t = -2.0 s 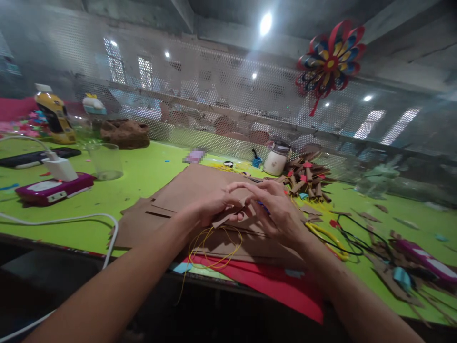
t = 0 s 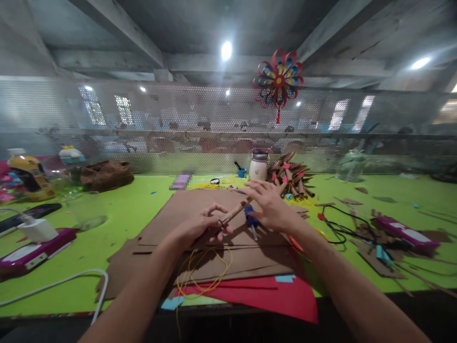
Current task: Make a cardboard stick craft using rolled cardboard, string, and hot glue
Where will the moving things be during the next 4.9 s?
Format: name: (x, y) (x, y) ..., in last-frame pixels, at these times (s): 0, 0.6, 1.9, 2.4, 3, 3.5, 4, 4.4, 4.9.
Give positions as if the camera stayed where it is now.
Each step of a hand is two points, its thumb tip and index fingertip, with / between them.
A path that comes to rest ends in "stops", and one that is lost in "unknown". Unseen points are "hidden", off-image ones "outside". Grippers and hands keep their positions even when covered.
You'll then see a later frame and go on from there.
rolled cardboard stick: (231, 215) (227, 228) (204, 191) (203, 193) (180, 188) (190, 194) (207, 210) (211, 209) (214, 208)
yellow string: (204, 270) (201, 270) (188, 265) (181, 268) (176, 265) (196, 252) (203, 258) (202, 261) (202, 263)
blue hot glue gun: (251, 215) (251, 215) (251, 215) (256, 216) (260, 198) (283, 173) (257, 183) (246, 199) (250, 199)
left hand: (224, 225)/(228, 213) (218, 230)/(225, 222) (210, 194)/(212, 193) (204, 194)/(208, 191) (178, 188)/(180, 183) (190, 193)/(193, 187) (210, 203)/(210, 201) (215, 205)/(216, 203) (217, 206)/(218, 196)
right hand: (251, 210)/(241, 191) (247, 220)/(250, 220) (231, 208)/(234, 218) (272, 221)/(274, 221) (263, 208)/(262, 207) (279, 180)/(283, 182) (250, 195)/(249, 194) (242, 210)/(241, 217) (248, 208)/(245, 215)

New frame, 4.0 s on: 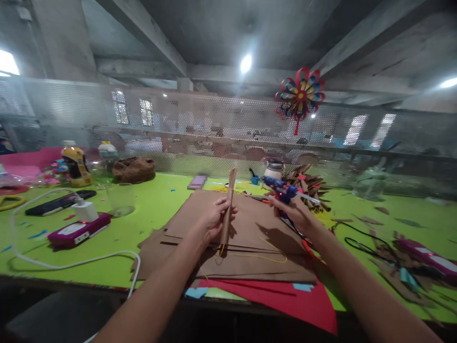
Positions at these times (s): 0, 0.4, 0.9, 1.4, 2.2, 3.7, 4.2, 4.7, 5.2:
rolled cardboard stick: (228, 210) (233, 210) (235, 208) stops
blue hot glue gun: (281, 189) (270, 203) stops
left hand: (232, 204)/(231, 202) (237, 206)/(238, 205) (239, 207)/(239, 198) (241, 208)/(242, 199) stops
right hand: (272, 199)/(269, 199) (264, 213)/(261, 220) (271, 211)/(265, 219) (270, 210)/(269, 218) (269, 209)/(272, 221) stops

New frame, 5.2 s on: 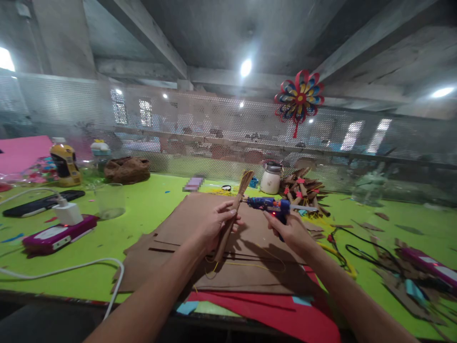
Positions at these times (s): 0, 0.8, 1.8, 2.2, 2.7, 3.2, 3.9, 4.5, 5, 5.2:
blue hot glue gun: (271, 205) (274, 205) (275, 204) (278, 205) (280, 201) (279, 203) (282, 202) (280, 203) (287, 198) (288, 198)
right hand: (265, 214)/(272, 229) (267, 212)/(269, 224) (271, 213)/(270, 224) (278, 214)/(272, 219) (278, 210)/(272, 214) (277, 212)/(271, 217) (279, 211)/(273, 215) (277, 212)/(271, 215) (284, 208)/(277, 211) (286, 208)/(280, 212)

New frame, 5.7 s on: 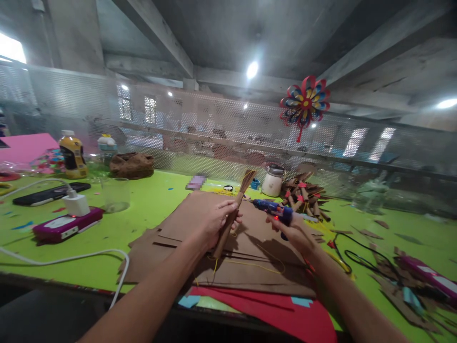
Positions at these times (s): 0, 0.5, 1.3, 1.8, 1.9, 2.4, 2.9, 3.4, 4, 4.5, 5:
rolled cardboard stick: (234, 212) (230, 210) (220, 210) (226, 214) (228, 213) (228, 205) (231, 204) (246, 191) (248, 192) (262, 189) (253, 188)
yellow string: (216, 269) (218, 270) (217, 264) (225, 270) (226, 268) (237, 267) (237, 267) (235, 244) (241, 247) (274, 240) (264, 236)
blue hot glue gun: (276, 210) (266, 212) (263, 213) (271, 209) (271, 211) (283, 212) stops
left hand: (237, 206)/(239, 206) (232, 202)/(235, 206) (222, 199)/(225, 201) (228, 201)/(229, 204) (229, 202)/(230, 205) (234, 199)/(233, 203) (233, 199)/(235, 202) (220, 175)/(219, 183) (242, 190)/(239, 182) (290, 278)/(277, 259) (237, 178)/(231, 177)
right hand: (270, 218)/(269, 220) (264, 219)/(263, 210) (271, 220)/(270, 214) (276, 212)/(276, 206) (271, 207)/(270, 204) (227, 225)/(228, 232) (231, 224)/(229, 231) (242, 213)/(244, 217) (250, 213)/(247, 216) (255, 203)/(253, 208) (250, 209)/(244, 214)

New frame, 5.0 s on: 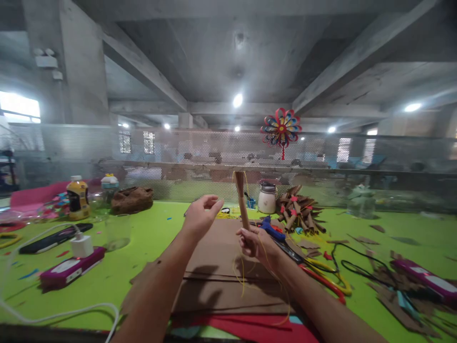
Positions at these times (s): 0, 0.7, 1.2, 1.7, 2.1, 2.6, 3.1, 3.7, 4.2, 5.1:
rolled cardboard stick: (243, 210) (236, 217) (223, 225) (217, 227) (217, 222) (219, 223) (250, 207) (242, 241) (239, 240) hidden
yellow string: (258, 255) (247, 275) (245, 278) (245, 284) (249, 280) (253, 279) (273, 276) (281, 278) (281, 279) (295, 252)
left hand: (226, 204)/(222, 203) (246, 211)/(245, 205) (228, 211)/(226, 208) (223, 212)/(221, 209) (222, 210)/(220, 209) (226, 211)/(224, 210) (219, 205)/(219, 208) (240, 253)/(243, 247) (231, 252)/(238, 243) unknown
right hand: (243, 230)/(239, 235) (238, 243)/(237, 248) (245, 226)/(236, 241) (235, 256)/(241, 267) (240, 247)/(238, 242) (230, 248)/(230, 254) (253, 222)/(255, 231) (264, 251)/(264, 259) (262, 251)/(261, 259) (285, 239)/(284, 243)

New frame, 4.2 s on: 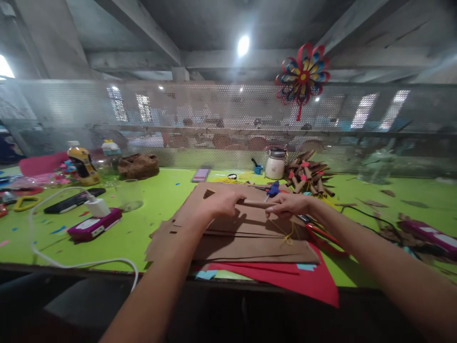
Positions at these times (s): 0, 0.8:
yellow string: (288, 235) (302, 213)
right hand: (270, 212)/(268, 219) (294, 201)/(291, 205)

